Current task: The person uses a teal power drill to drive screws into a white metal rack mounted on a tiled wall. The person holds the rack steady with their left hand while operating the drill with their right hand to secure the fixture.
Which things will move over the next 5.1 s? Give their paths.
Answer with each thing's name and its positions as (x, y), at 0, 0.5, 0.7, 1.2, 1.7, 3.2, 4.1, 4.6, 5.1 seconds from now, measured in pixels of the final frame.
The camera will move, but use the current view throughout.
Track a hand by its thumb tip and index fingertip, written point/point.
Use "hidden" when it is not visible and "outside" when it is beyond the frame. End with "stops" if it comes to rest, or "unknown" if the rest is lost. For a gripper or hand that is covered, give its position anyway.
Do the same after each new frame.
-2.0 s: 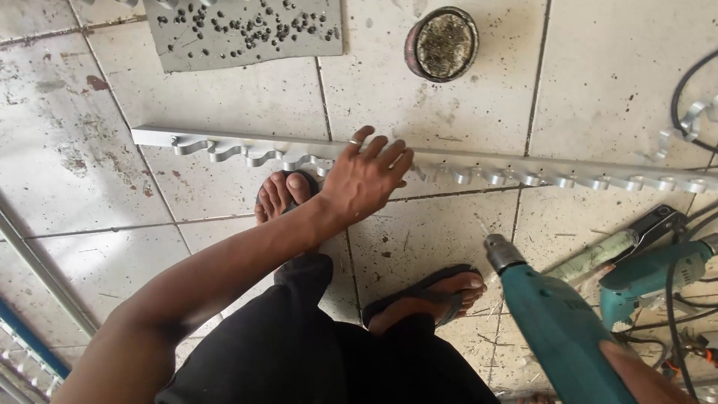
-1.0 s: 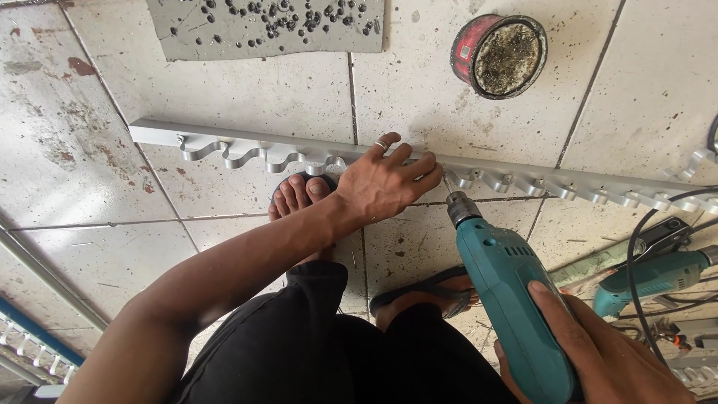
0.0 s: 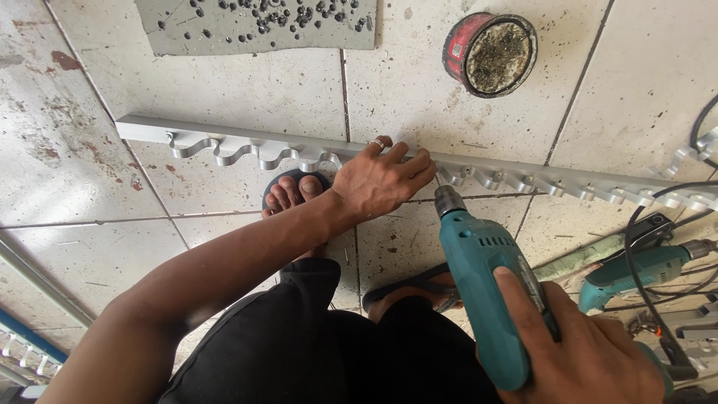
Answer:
teal power drill: (491, 286) (489, 282) (489, 283) (488, 284) (483, 285) (450, 298) (444, 287) (426, 288) (414, 285)
long white metal rack with wavy hooks: (454, 169) (453, 168) (454, 168) (453, 169) (451, 169) (443, 171) (438, 172) (437, 170) (435, 167)
left hand: (415, 162)/(421, 164) (411, 162)/(419, 165) (412, 163)/(419, 166) (410, 163)/(420, 165) (407, 164)/(421, 165) (382, 161)/(376, 167) (376, 155)/(371, 167) (375, 164)/(375, 166) (378, 163)/(378, 165)
right hand: (476, 358)/(502, 268) (460, 378)/(496, 264) (464, 377)/(498, 264) (477, 354)/(494, 259) (483, 350)/(490, 263) (444, 373)/(459, 276) (436, 369)/(448, 266) (450, 334)/(423, 269) (425, 326)/(405, 269)

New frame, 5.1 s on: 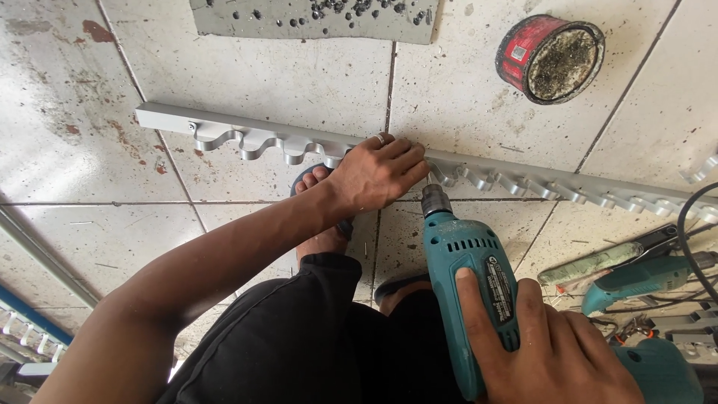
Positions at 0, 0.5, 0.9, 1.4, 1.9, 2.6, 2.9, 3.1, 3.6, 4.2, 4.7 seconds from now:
teal power drill: (469, 292) (475, 290) (476, 288) (478, 290) (514, 322) (521, 349) (511, 329) (514, 322) (509, 304) (508, 305) (499, 306)
long white metal rack with wavy hooks: (480, 171) (477, 171) (476, 171) (478, 174) (487, 177) (542, 211) (544, 206) (537, 198) stops
left hand: (420, 162)/(420, 165) (419, 160)/(419, 165) (418, 159)/(421, 165) (418, 162)/(421, 166) (419, 165)/(424, 171) (449, 201)/(463, 185) (432, 182)/(453, 186) (427, 183)/(448, 180) (428, 181)/(445, 177) stops
right hand: (479, 334)/(462, 276) (471, 356)/(471, 269) (463, 364)/(476, 267) (478, 349)/(473, 265) outside/(519, 324) outside/(523, 341) outside/(522, 328) outside/(526, 308) outside/(521, 298) outside/(520, 295) (506, 355)/(495, 295)

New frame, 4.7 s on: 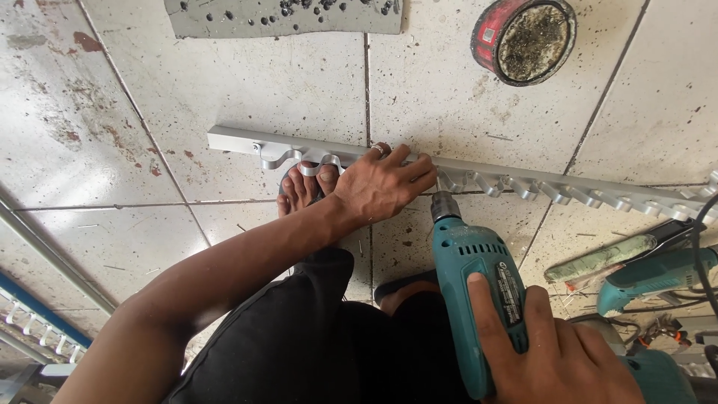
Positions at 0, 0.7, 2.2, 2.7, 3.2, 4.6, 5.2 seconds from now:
teal power drill: (478, 294) (478, 291) hidden hidden (502, 318) (436, 302) (425, 300)
long white metal rack with wavy hooks: (518, 181) (517, 182) (519, 191) (523, 199) (532, 198) (516, 191) (514, 188)
left hand: (414, 170)/(424, 170) (413, 169)/(423, 170) (419, 180)/(434, 174) (394, 187)/(406, 182) (385, 184)/(386, 181) (386, 170)/(389, 174) (389, 169)/(389, 174)
right hand: (486, 346)/(473, 282) (460, 374)/(478, 274) unknown

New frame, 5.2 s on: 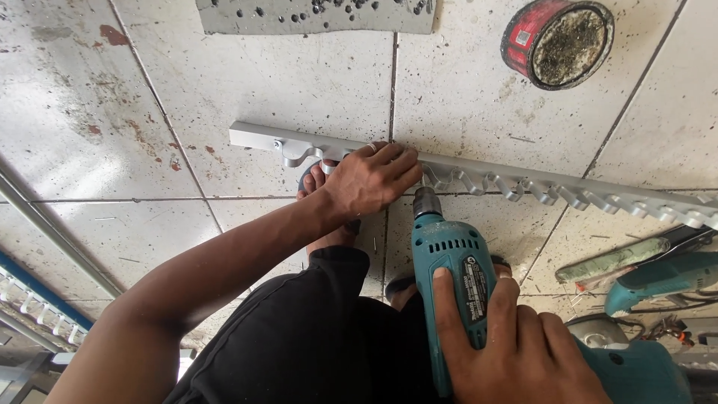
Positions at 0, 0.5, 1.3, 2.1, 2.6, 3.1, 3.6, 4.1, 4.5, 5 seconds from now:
teal power drill: (455, 292) (455, 293) (467, 303) (453, 312) (429, 288) (418, 285) (397, 286) (393, 285) (392, 283) (389, 273)
long white metal rack with wavy hooks: (538, 185) (538, 186) (536, 185) (520, 191) (514, 186) (511, 185) (511, 181) (507, 181) stops
left hand: (412, 163)/(412, 168) (410, 163)/(414, 168) (410, 163)/(412, 168) (363, 163)/(375, 161) (362, 157)/(371, 159) stops
right hand: (465, 304)/(442, 267) (475, 337)/(447, 268) (467, 353)/(455, 292) outside/(452, 299) (476, 332)/(431, 273) (481, 315)/(420, 266) (399, 304)/(381, 268) (382, 296)/(377, 261) (385, 292)/(375, 263) (401, 291)/(378, 251)

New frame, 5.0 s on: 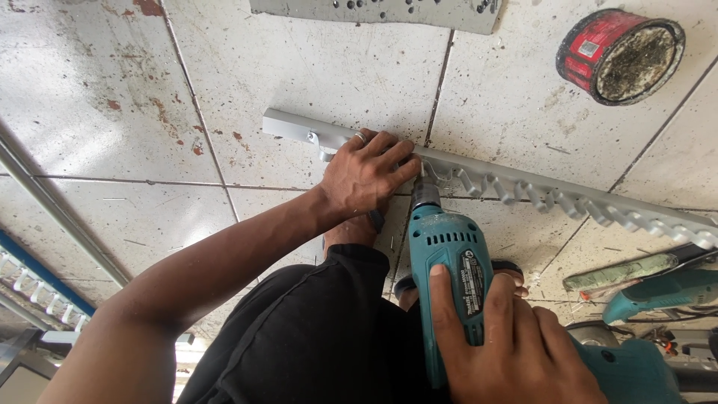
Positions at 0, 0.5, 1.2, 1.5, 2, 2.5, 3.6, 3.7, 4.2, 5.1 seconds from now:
teal power drill: (452, 286) (491, 351) (482, 351) (445, 322) (421, 292) (423, 292) (380, 288) (381, 289) (390, 274) (386, 308)
long white metal rack with wavy hooks: (556, 194) (575, 219) (545, 238) (540, 215) (532, 197) (533, 196) (528, 196) (527, 197) (520, 191) (493, 205)
left hand: (400, 158)/(413, 161) (404, 165)/(413, 168) (386, 182)/(383, 163) (364, 151)/(375, 156) (369, 149)/(372, 152) (370, 151)/(375, 153) (365, 154)/(375, 152) (368, 156)/(377, 151) (364, 153)/(371, 153) (318, 142)/(335, 141)
right hand: (464, 305)/(441, 262) outside/(486, 343) outside/(476, 341) outside/(438, 315) outside/(416, 282) outside/(415, 284) (398, 308)/(369, 264) (378, 307)/(369, 264) (403, 306)/(379, 254) (383, 381)/(382, 288)

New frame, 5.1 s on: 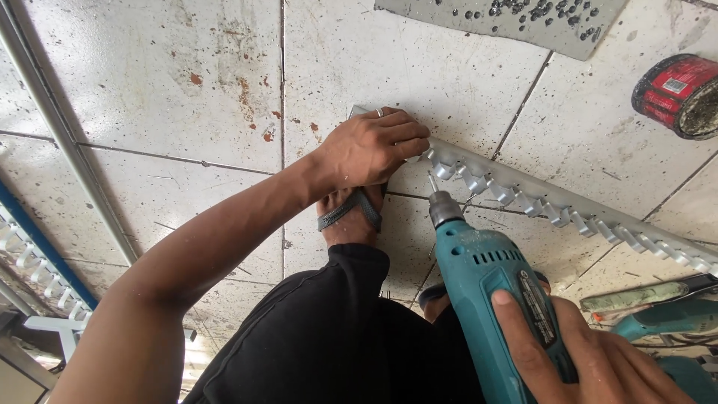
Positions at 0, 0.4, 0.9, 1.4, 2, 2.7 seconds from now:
teal power drill: (498, 309) (484, 283) (481, 278) (458, 272) (461, 272) (462, 266)
long white metal rack with wavy hooks: (595, 218) (591, 212) (590, 208) (585, 202) stops
left hand: (407, 142)/(427, 143) (406, 148)/(425, 149) (411, 154)/(426, 148) (393, 212)/(425, 148) (388, 214)/(423, 147) (414, 158)/(423, 147)
right hand: (493, 381)/(498, 288) (504, 340)/(481, 267) (513, 314)/(479, 259) (487, 268)/(445, 248) (488, 274)/(447, 244) (481, 271)/(450, 242)

